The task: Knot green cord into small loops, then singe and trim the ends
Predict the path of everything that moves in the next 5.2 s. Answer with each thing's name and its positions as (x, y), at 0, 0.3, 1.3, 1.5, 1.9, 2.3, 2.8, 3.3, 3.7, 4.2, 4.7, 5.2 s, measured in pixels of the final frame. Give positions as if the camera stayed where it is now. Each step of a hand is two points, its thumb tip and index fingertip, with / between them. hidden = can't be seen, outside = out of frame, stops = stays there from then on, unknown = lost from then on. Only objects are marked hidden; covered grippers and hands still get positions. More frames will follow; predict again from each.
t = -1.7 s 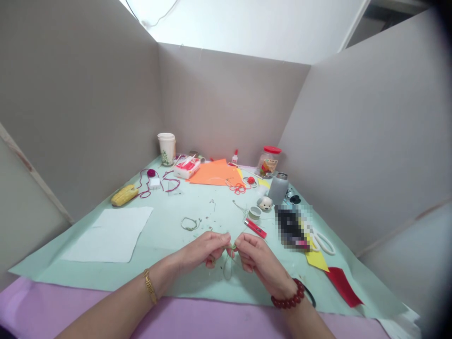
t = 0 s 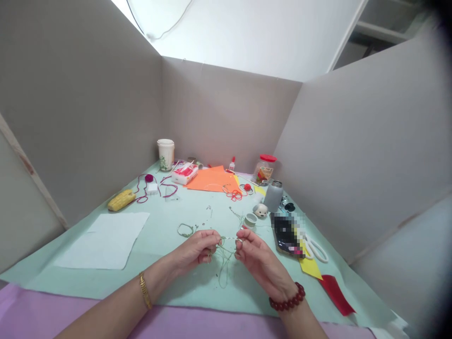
green cord bracelet with white beads: (226, 250) (229, 249) (224, 246) (225, 242) (228, 256) (229, 257) (227, 256) (226, 254) (226, 256) (226, 261) (209, 289) (210, 251)
left hand: (224, 238)/(216, 246) (223, 238)/(221, 242) (220, 231)/(217, 241) (219, 232)/(216, 241) (225, 238)/(221, 249) (224, 242)/(225, 251) (226, 247)/(221, 253) (226, 247)/(221, 253) (226, 249)/(222, 253) (226, 264)/(227, 261) (209, 286)/(205, 297) (191, 242)/(187, 254)
right hand: (244, 240)/(239, 236) (243, 239)/(241, 237) (236, 242)/(231, 234) (230, 245)/(227, 249) (236, 243)/(235, 234) (234, 245)/(232, 251) (234, 246)/(231, 251) (233, 246)/(231, 252) (234, 245)/(232, 250) (232, 251)/(226, 258) (215, 278)/(215, 291) (226, 235)/(225, 243)

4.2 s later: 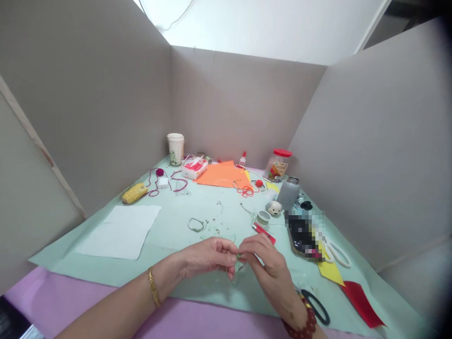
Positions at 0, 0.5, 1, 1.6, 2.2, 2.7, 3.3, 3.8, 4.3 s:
green cord bracelet with white beads: (239, 260) (221, 287) (222, 248) (240, 226) (251, 250) (246, 240) (236, 254) (232, 247) (234, 253)
left hand: (240, 264)/(240, 260) (221, 285)/(218, 295) (202, 238)/(198, 250) (193, 219)/(193, 229) (248, 247)/(246, 256) (226, 234)/(222, 242) (235, 246)/(233, 253) (230, 241)/(232, 245) (235, 248)/(231, 256)
right hand: (245, 250)/(239, 256) (227, 276)/(228, 290) (237, 232)/(237, 240) (248, 219)/(251, 221) (253, 243)/(256, 245) (270, 221)/(273, 226) (227, 218)/(227, 222) (232, 241)/(236, 248) (247, 189)/(252, 190)

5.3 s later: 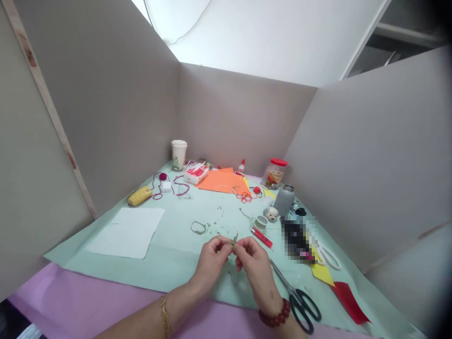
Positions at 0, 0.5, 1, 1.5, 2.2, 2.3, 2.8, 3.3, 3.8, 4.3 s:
green cord bracelet with white beads: (234, 247) (233, 251) (234, 251) (236, 257) (237, 253) (237, 253) (235, 254) (240, 244) stops
left hand: (232, 245)/(234, 247) (231, 240)/(231, 252) (233, 241)/(231, 250) (238, 244)/(234, 257) (237, 256)/(233, 261) (237, 256)/(233, 260) (236, 253)/(229, 260) (239, 234)/(238, 240) stops
right hand: (235, 245)/(238, 250) (237, 246)/(237, 253) (241, 246)/(239, 254) (242, 246)/(240, 254) (243, 249)/(240, 254) (242, 249)/(240, 253) (247, 252)/(232, 246) (241, 242)/(236, 245) (247, 226)/(245, 231) (245, 230)/(245, 236)

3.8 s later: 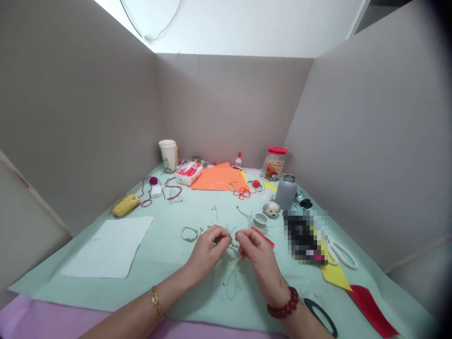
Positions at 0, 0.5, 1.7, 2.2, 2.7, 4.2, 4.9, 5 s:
green cord bracelet with white beads: (233, 250) (233, 250) (233, 258) (233, 257) (231, 260) (231, 255) stops
left hand: (229, 238)/(231, 246) (232, 241)/(231, 247) (230, 245)/(234, 243) (228, 246)/(233, 247) (224, 251)/(228, 252) (224, 247)/(228, 251) (229, 244)/(231, 252) (230, 245)/(232, 251)
right hand: (238, 232)/(237, 237) (235, 236)/(237, 243) (242, 239)/(239, 245) (241, 239)/(238, 248) (236, 241)/(234, 248) (233, 244)/(233, 253) (233, 239)/(237, 251) (234, 238)/(237, 252)

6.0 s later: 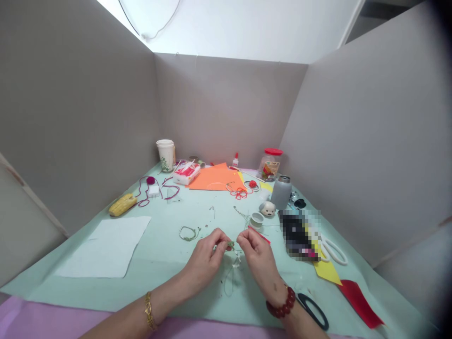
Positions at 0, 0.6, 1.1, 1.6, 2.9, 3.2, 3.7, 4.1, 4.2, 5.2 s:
left hand: (226, 241)/(229, 250) (224, 240)/(226, 249) (225, 240)/(225, 250) (220, 237)/(218, 241) (223, 245)/(227, 253) stops
right hand: (238, 235)/(242, 246) (239, 237)/(243, 247) (232, 246)/(236, 253) (233, 246)/(240, 252) (237, 248)/(235, 253) (238, 250)/(236, 257) (238, 250)/(236, 256) (234, 247)/(232, 252) (234, 245)/(232, 252) (235, 251)/(237, 259)

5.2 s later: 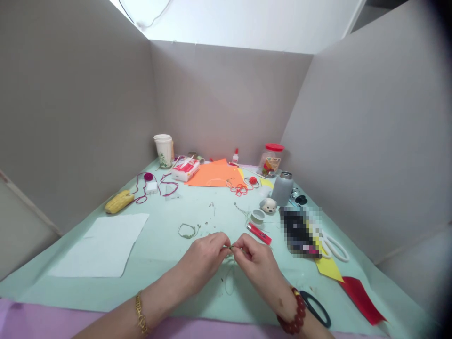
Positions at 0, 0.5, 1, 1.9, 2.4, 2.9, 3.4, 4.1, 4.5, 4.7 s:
green cord bracelet with white beads: (230, 254) (232, 255) (232, 256) (226, 261) (229, 267) (226, 262) (228, 263) (230, 268) (230, 265) (233, 262)
left hand: (227, 248)/(228, 253) (227, 247)/(229, 253) (227, 247)/(228, 257) (230, 244)/(222, 249) (230, 249)/(222, 252) (233, 245)/(223, 249) (234, 244)/(223, 250) (233, 244)/(227, 252) (230, 253)/(228, 250) (228, 259)/(229, 252)
right hand: (236, 249)/(238, 258) (237, 245)/(237, 256) (237, 243)/(242, 257) (229, 250)/(232, 258) (233, 247)/(238, 258) (233, 251)/(235, 256) (245, 236)/(244, 237) (231, 252)/(234, 257) (231, 248)/(233, 255) (235, 243)/(236, 250)

